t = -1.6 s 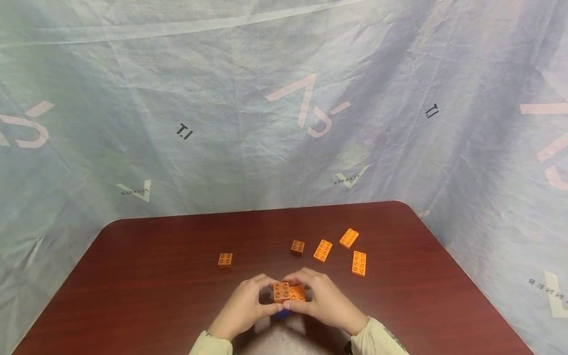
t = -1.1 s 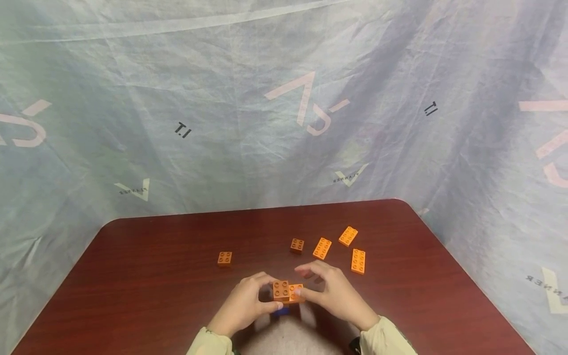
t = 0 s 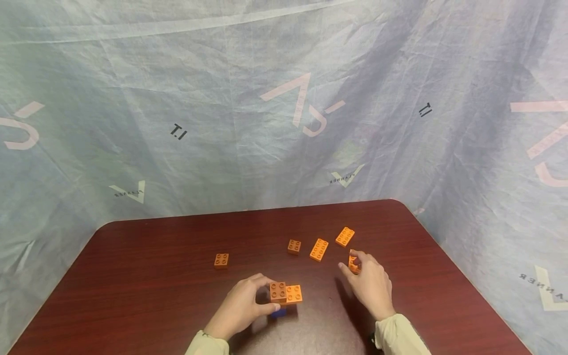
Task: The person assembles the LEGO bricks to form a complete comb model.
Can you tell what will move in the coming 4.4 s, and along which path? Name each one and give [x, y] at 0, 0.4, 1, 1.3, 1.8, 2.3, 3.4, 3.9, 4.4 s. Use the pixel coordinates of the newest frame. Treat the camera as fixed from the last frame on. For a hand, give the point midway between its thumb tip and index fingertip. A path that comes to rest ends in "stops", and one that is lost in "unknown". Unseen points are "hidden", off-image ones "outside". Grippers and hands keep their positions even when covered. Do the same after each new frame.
orange 2x4 LEGO plate: [354, 262] [356, 262] [356, 262] [355, 261] [354, 261] [354, 262] [341, 255] [323, 261] [300, 272]
right hand: [347, 260] [356, 261] [359, 262] [357, 263] [356, 266] [358, 270] [342, 260] [325, 264] [302, 275]

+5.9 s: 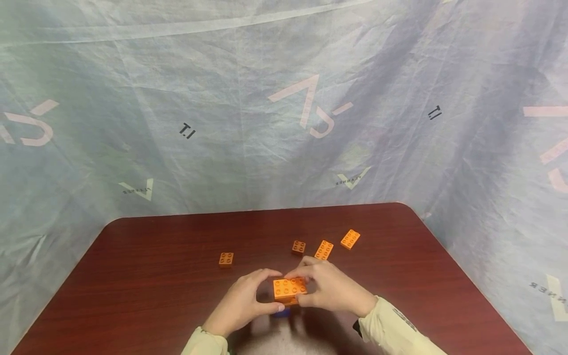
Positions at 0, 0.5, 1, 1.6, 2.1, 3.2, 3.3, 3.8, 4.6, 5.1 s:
right hand: [292, 291] [293, 290] [287, 291] [290, 297] [288, 295] [287, 296] [287, 297] [287, 297] [281, 295] [281, 295]

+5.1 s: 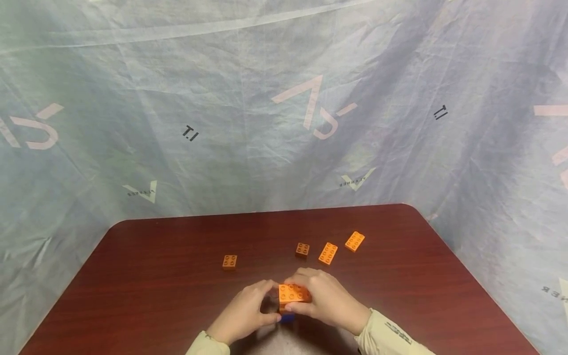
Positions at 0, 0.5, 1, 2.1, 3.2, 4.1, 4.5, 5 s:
brown 2x2 LEGO brick: [230, 261] [230, 261] [230, 261] [232, 263] [284, 284] [287, 288] stops
left hand: [284, 305] [250, 267] [230, 259] [233, 266] [284, 291] [287, 292] stops
right hand: [285, 298] [284, 298] [284, 300] [285, 300] [288, 302] [286, 298] [285, 296] [293, 289]

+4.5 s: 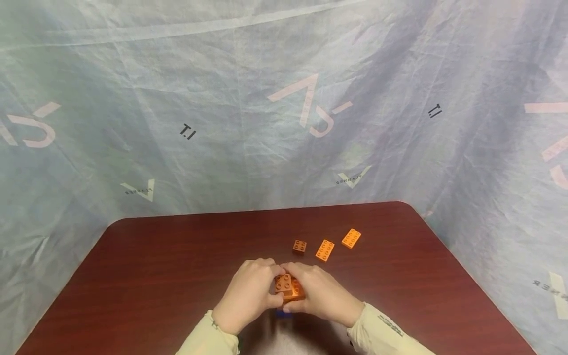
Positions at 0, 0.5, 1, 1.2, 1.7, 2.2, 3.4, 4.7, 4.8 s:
right hand: [282, 291] [289, 285] [290, 288] [289, 289] [288, 290] [289, 287] [293, 293] [333, 250] [333, 250]

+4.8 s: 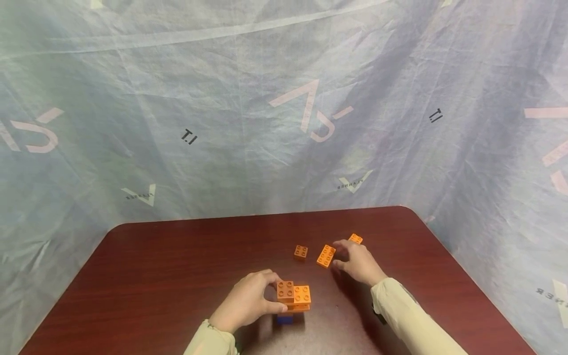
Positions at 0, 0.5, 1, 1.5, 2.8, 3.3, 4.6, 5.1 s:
orange 2x4 LEGO plate: [327, 255] [327, 256] [328, 258] [326, 260] [330, 262] [323, 261] [293, 283] [293, 284]
right hand: [334, 255] [332, 254] [331, 258] [329, 263] [331, 264] [323, 263] [293, 288] [294, 289]

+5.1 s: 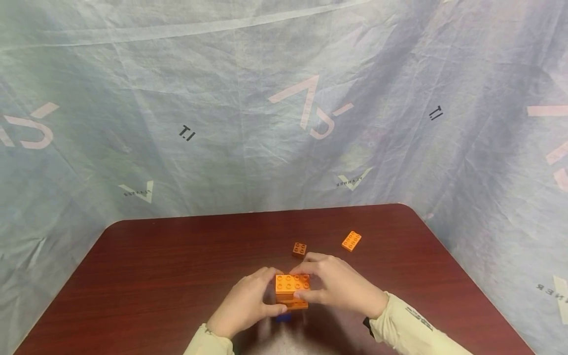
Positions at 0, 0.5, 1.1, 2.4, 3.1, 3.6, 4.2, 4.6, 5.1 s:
right hand: [293, 287] [292, 288] [288, 291] [287, 291] [289, 283] [286, 289] [297, 266] [310, 254] [309, 251]

